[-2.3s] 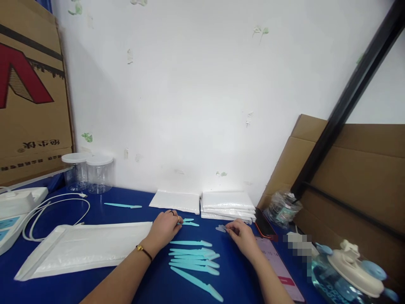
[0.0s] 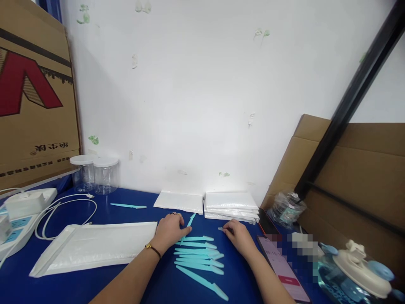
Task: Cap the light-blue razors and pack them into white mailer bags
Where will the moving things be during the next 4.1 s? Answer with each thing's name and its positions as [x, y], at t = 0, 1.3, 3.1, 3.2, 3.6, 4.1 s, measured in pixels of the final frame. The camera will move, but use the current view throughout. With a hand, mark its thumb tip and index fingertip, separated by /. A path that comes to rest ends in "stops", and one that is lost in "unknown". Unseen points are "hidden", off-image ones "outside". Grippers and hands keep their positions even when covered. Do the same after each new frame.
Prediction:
white bubble mailer: [98, 247] [98, 247] [98, 247] [98, 247] [105, 253] [173, 198]
bunch of light-blue razors: [199, 256] [200, 252] outside outside [256, 277] [290, 216]
left hand: [188, 228]/[183, 226] [198, 252]/[198, 228] outside outside/[198, 300] [110, 286]/[138, 227] [156, 178]/[161, 178]
right hand: [225, 229]/[223, 231] [209, 259]/[207, 229] outside [246, 273]/[248, 301] [236, 262]/[230, 259] [259, 197]/[250, 214]

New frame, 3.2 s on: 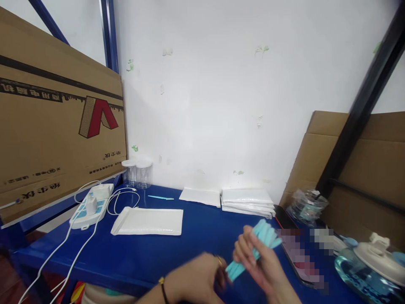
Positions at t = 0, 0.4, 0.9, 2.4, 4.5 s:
white bubble mailer: [149, 221] [151, 224] [194, 189] [227, 189] [242, 192]
white bubble mailer: [201, 197] [201, 197] [201, 197] [201, 197] [192, 190]
bunch of light-blue razors: [254, 247] [261, 243] [272, 188] hidden hidden
left hand: [221, 273]/[217, 257] [157, 243]/[170, 210] [181, 173]/[185, 173] [204, 206]/[205, 210] [191, 194]/[190, 199]
right hand: [248, 232]/[251, 251] [246, 235]/[242, 235] [257, 179]/[251, 192] [235, 171]/[234, 176] [204, 195]/[202, 194]

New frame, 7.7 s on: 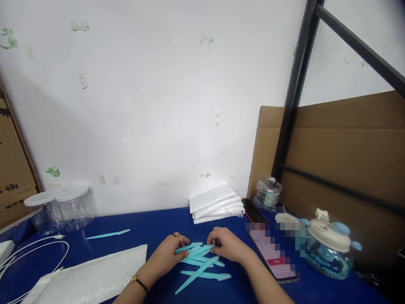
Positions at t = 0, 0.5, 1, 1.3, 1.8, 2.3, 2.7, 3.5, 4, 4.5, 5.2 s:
stack of white mailers: [216, 205] [217, 205] [191, 208] [174, 210] [171, 209] stops
bunch of light-blue razors: [199, 258] [198, 260] [193, 257] [197, 266] stops
light-blue razor: hidden hidden hidden hidden hidden hidden hidden hidden [195, 249] [192, 247] [177, 234]
light-blue razor: hidden hidden hidden hidden [183, 250] [185, 243] [185, 240] [184, 235] [184, 235] hidden hidden
left hand: [187, 253]/[190, 244] [182, 254]/[187, 244] [182, 256]/[185, 245] [180, 253]/[184, 247] [178, 253]/[180, 252] [180, 246]/[182, 246] [178, 242]/[179, 243] [185, 255]/[185, 253] [174, 235]/[176, 238] [186, 246]/[187, 244] [173, 236]/[175, 235]
right hand: [214, 250]/[209, 246] [241, 196]/[241, 196] unknown

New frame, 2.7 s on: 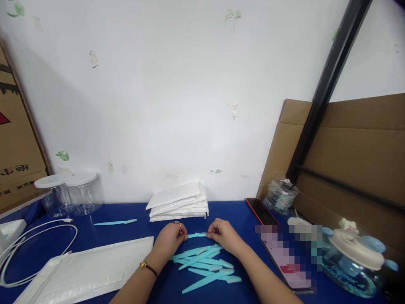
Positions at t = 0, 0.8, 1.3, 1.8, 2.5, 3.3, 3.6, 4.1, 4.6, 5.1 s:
light-blue razor: hidden hidden [203, 246] [200, 243] [184, 229] hidden hidden hidden hidden hidden
left hand: [185, 237]/[186, 238] [193, 252]/[193, 249] [182, 229]/[183, 232] [195, 242]/[195, 241] [180, 230]/[182, 229] [181, 234]/[183, 229] [194, 248]/[193, 249] [179, 234]/[182, 228] [196, 247]/[195, 250] [177, 237]/[184, 229]
right hand: [211, 235]/[210, 236] [206, 249]/[205, 246] [223, 231]/[222, 232] [218, 244]/[219, 241] [219, 245]/[220, 243] [217, 245]/[219, 242] [213, 253]/[215, 251] [225, 244]/[225, 242] [218, 249]/[219, 247] [219, 253]/[219, 250]

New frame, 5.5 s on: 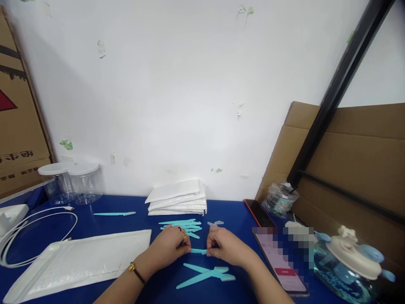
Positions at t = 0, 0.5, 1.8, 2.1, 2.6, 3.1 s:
light-blue razor: [210, 272] [210, 272] [205, 270] [201, 260] [190, 247] [188, 242]
light-blue razor: [202, 277] [202, 277] [186, 242] hidden hidden hidden
light-blue razor: [193, 251] [180, 227] hidden hidden hidden hidden
left hand: [191, 248]/[189, 252] [177, 227]/[176, 231] [188, 238]/[189, 235] [198, 260]/[196, 262] [186, 247]/[183, 253] [190, 240]/[186, 250]
right hand: [209, 256]/[210, 253] [221, 236]/[220, 236] [228, 278]/[226, 267] [221, 267]/[219, 264] [233, 249]/[230, 248] [232, 255]/[227, 252]

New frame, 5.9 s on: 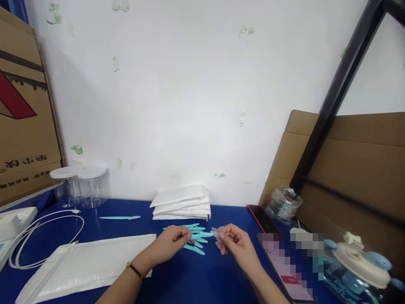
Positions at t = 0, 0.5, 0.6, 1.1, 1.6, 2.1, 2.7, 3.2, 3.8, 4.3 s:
light-blue razor: [191, 240] [203, 274] [197, 278] stops
light-blue razor: hidden [195, 248] [195, 248] [197, 255] [201, 257] stops
light-blue razor: hidden hidden hidden hidden hidden [190, 242] [199, 253] [200, 254] [200, 255] [202, 259]
clear razor cap: hidden hidden hidden hidden hidden [231, 247] [217, 253] [215, 252] [215, 256] [212, 259]
left hand: [194, 234]/[187, 248] [194, 266]/[193, 268] [190, 258]/[192, 255] [190, 256]/[191, 257] [196, 260]/[197, 261] [184, 243]/[185, 242] [193, 254]/[193, 253] [194, 254]/[193, 254] [193, 254]/[192, 256] [196, 258]/[195, 260]
right hand: [221, 233]/[220, 237] [219, 274]/[220, 272] [222, 261]/[224, 263] [218, 260]/[219, 260] [213, 264]/[214, 264] [239, 248]/[236, 245] [219, 253]/[220, 256] [221, 256]/[218, 257] [221, 259]/[222, 261] [215, 261]/[217, 264]

